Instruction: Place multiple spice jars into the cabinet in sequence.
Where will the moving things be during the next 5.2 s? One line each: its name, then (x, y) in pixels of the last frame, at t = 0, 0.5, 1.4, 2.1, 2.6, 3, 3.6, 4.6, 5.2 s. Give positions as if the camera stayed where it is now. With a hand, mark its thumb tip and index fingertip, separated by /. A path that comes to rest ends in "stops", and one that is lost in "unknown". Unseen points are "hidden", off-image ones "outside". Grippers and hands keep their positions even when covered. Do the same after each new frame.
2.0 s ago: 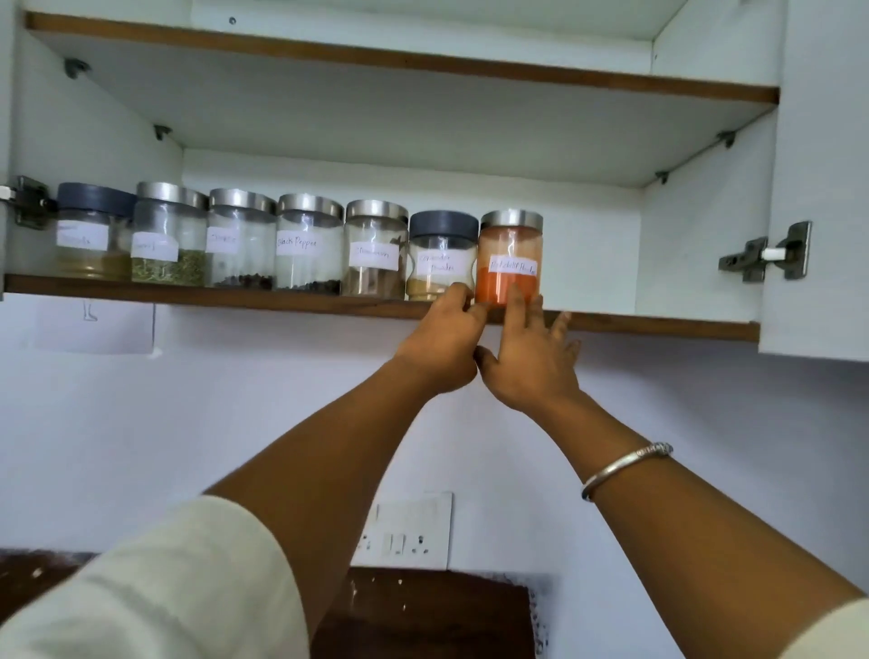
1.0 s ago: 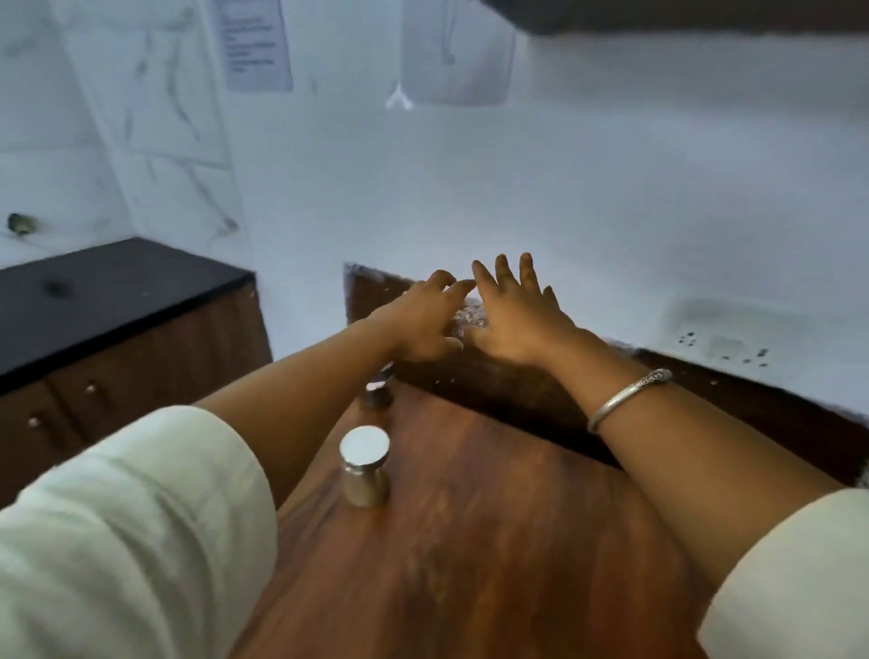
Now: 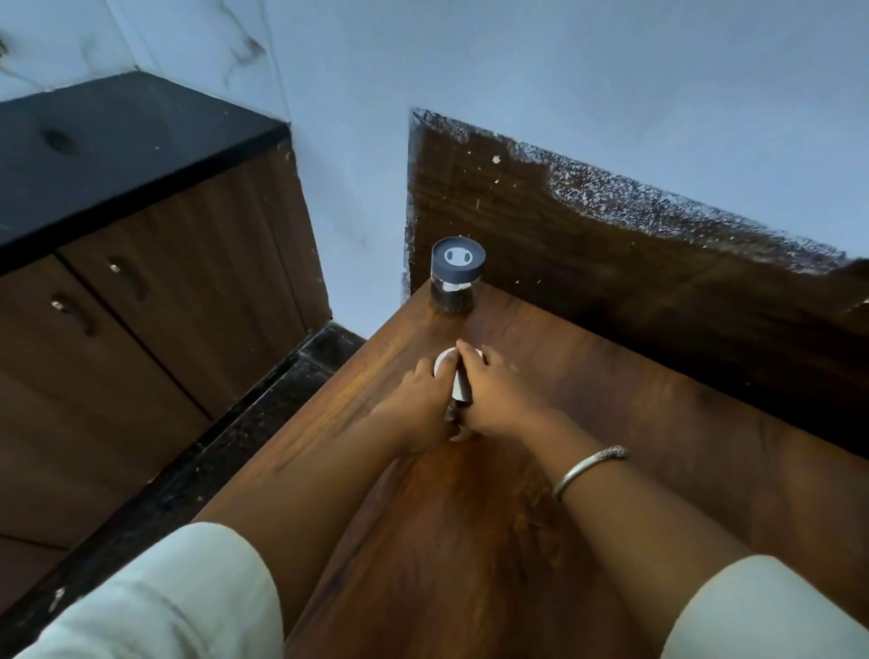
steel-lid cinnamon jar: (459, 391) (482, 379) (720, 427) outside hidden hidden hidden hidden hidden
left hand: (466, 427)/(463, 342) (488, 414)/(481, 318) (706, 407)/(648, 307) outside outside outside unknown
right hand: (450, 414)/(458, 335) (467, 387)/(503, 323) (717, 449)/(685, 390) outside unknown

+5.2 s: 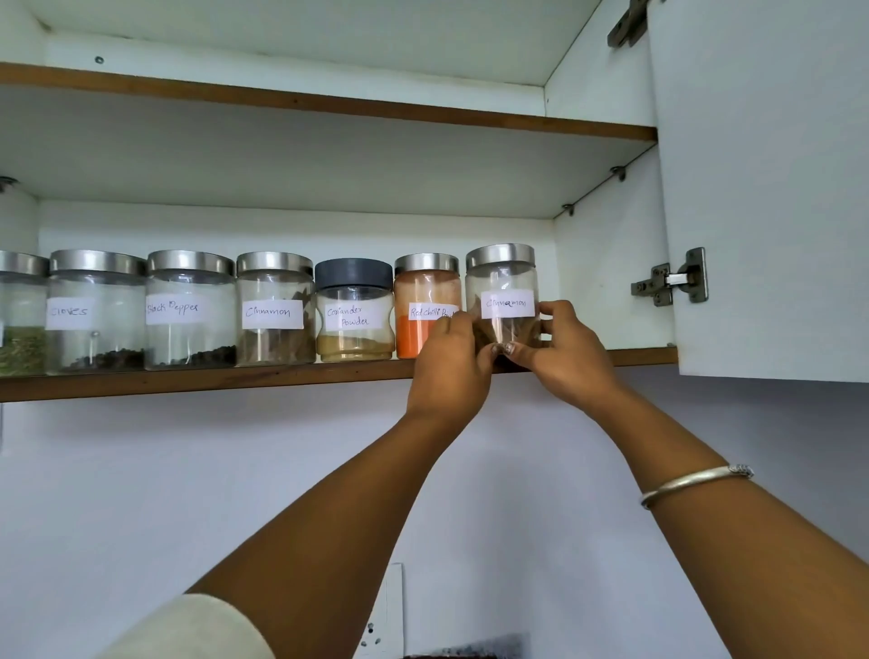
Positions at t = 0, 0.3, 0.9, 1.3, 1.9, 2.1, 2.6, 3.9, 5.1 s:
left hand: (490, 340)/(477, 317) (482, 351)/(480, 315) (477, 362)/(473, 339) (472, 422)/(475, 339) outside outside outside outside outside
right hand: (500, 345)/(532, 306) (499, 342)/(526, 328) (504, 350)/(545, 317) (462, 379)/(496, 316) outside/(39, 562) outside outside outside outside

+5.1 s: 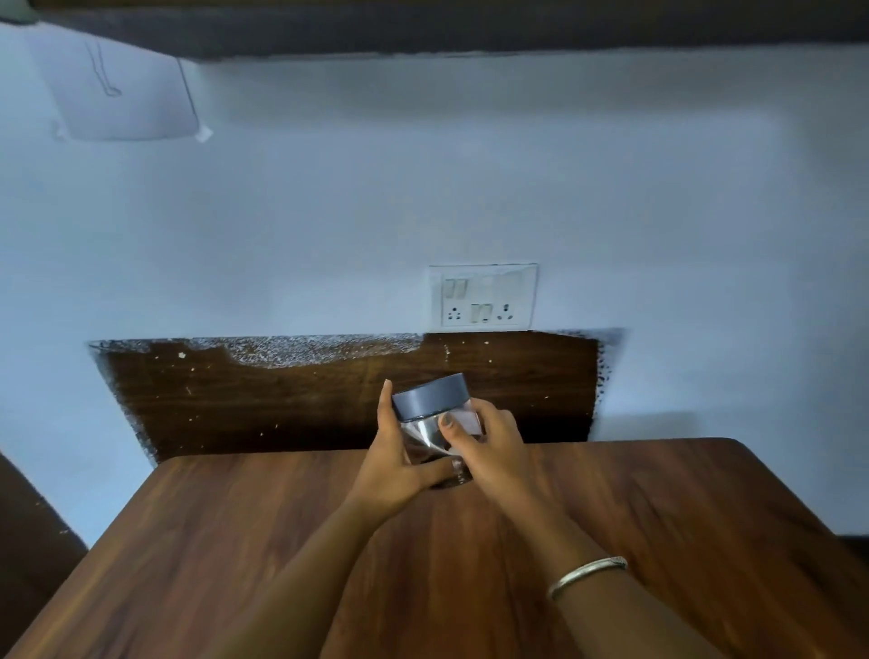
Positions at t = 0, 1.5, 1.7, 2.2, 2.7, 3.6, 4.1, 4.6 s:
grey-lid black pepper jar: (439, 428) (486, 390) (503, 382) (626, 277) outside outside outside outside
left hand: (454, 471)/(388, 378) (461, 435)/(439, 365) (475, 425)/(453, 348) (576, 322)/(567, 242) (816, 66)/outside outside outside outside
right hand: (437, 418)/(449, 404) (469, 436)/(512, 353) (488, 431)/(532, 342) (604, 330)/(675, 237) (835, 75)/outside outside outside (845, 3)/outside

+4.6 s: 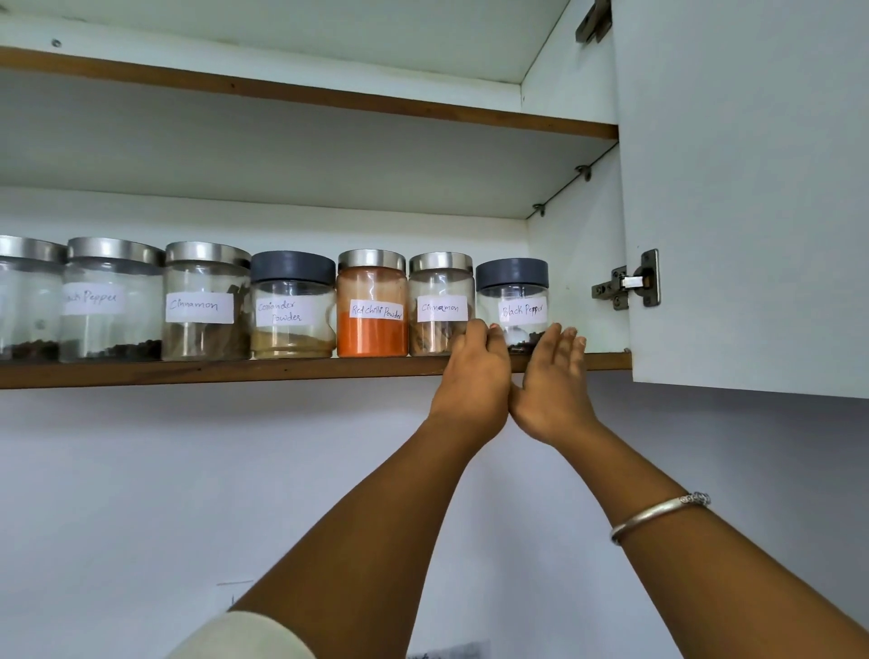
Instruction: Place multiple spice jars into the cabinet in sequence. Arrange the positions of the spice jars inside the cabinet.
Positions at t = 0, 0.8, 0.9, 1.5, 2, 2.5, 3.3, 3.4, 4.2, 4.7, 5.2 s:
steel-lid fennel jar: outside outside outside outside outside outside outside outside (9, 313) (35, 322) (81, 324)
left hand: (497, 371)/(496, 336) (328, 436)/(333, 340) (380, 445)/(385, 347) (495, 419)/(492, 331) (388, 407)/(389, 316) outside outside outside outside outside outside
right hand: (498, 374)/(558, 321) (421, 393)/(507, 320) (431, 403)/(513, 328) (473, 422)/(518, 325) (397, 410)/(444, 315) outside/(4, 302) outside outside outside outside outside/(15, 300)

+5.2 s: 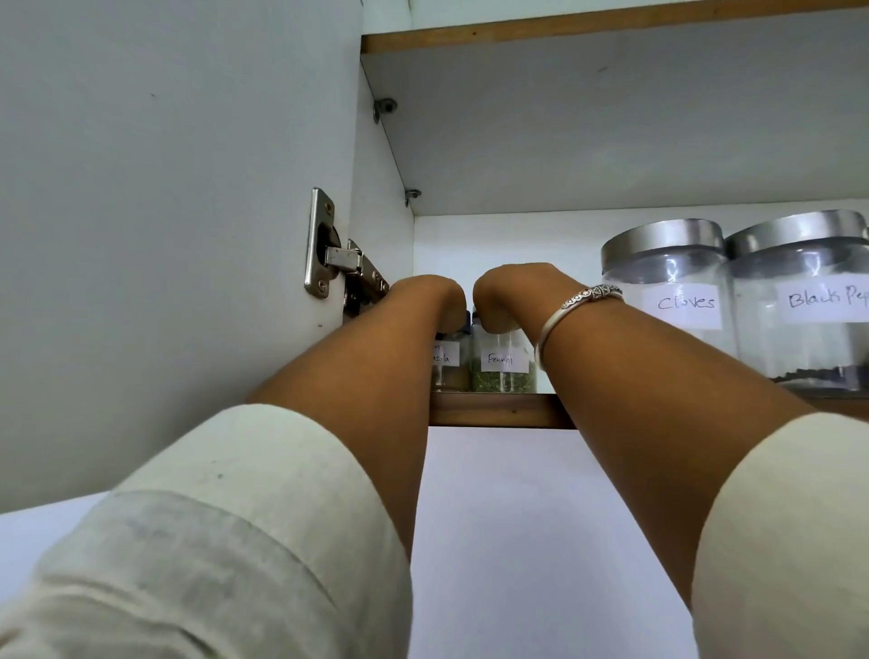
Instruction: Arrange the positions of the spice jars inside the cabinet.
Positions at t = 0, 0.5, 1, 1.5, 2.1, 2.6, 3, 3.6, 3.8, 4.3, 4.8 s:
steel-lid cloves jar: (671, 294) (671, 294) (671, 294) (671, 294) (695, 310) (638, 329) (604, 342) (582, 346) (578, 345) (578, 346) (634, 312)
steel-lid black pepper jar: (808, 299) (808, 299) (808, 299) (808, 299) (777, 316) (709, 331) (664, 342) (634, 344) (629, 343) (629, 345) (635, 368)
left hand: (446, 320)/(440, 315) (454, 326)/(453, 297) (469, 306)/(468, 275) (550, 256)/(564, 209) (671, 223)/(680, 225) (608, 248)/(619, 261) (588, 286)/(582, 302) (551, 323)/(558, 313) (549, 321)/(556, 294) (573, 317)/(575, 269) (632, 330)/(625, 283)
right hand: (479, 314)/(496, 323) (492, 322)/(492, 327) (501, 323)/(490, 272) (613, 234)/(611, 202) (764, 230)/(747, 235) (695, 263)/(725, 261) (657, 297)/(683, 296) (651, 306)/(662, 310) (644, 311)/(659, 318) (643, 309)/(656, 314) (650, 299)/(638, 282)

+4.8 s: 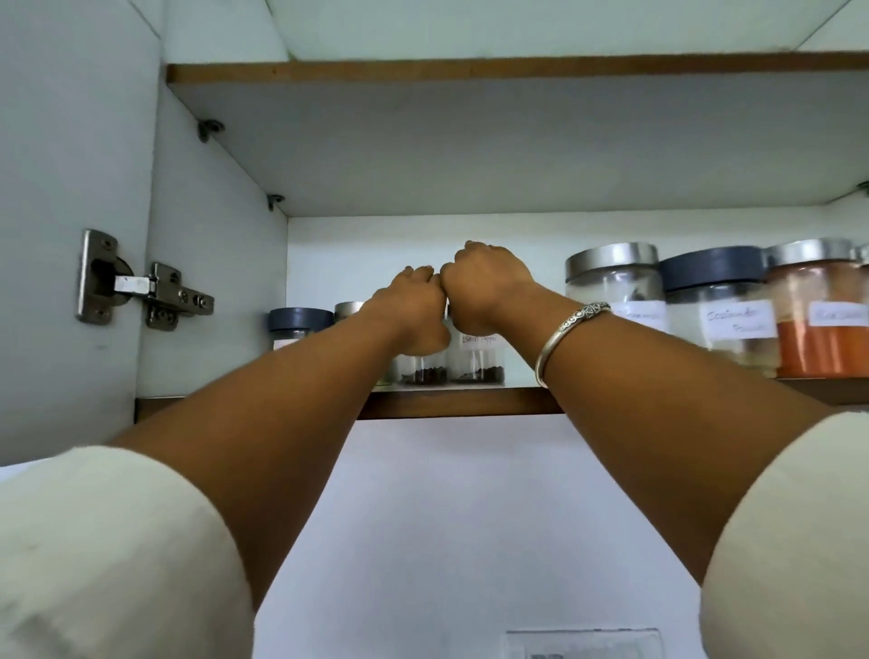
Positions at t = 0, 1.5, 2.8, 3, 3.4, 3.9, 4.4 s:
steel-lid cinnamon jar: (618, 292) (629, 322) (558, 342) (559, 342) (584, 358) (584, 358) hidden
grey-lid coriander powder jar: (722, 307) (675, 324) (597, 338) (595, 338) (603, 347) stops
left hand: (441, 328)/(447, 287) (595, 271)/(588, 261) (529, 309)/(528, 302) (530, 310)/(525, 309) (556, 326)/(560, 272) (667, 323)/(661, 261) (825, 280)/(801, 199)
right hand: (455, 303)/(452, 287) (698, 273)/(669, 257) (597, 315)/(599, 320) (600, 316)/(602, 319) (584, 310)/(574, 271) (730, 304)/(683, 255) outside

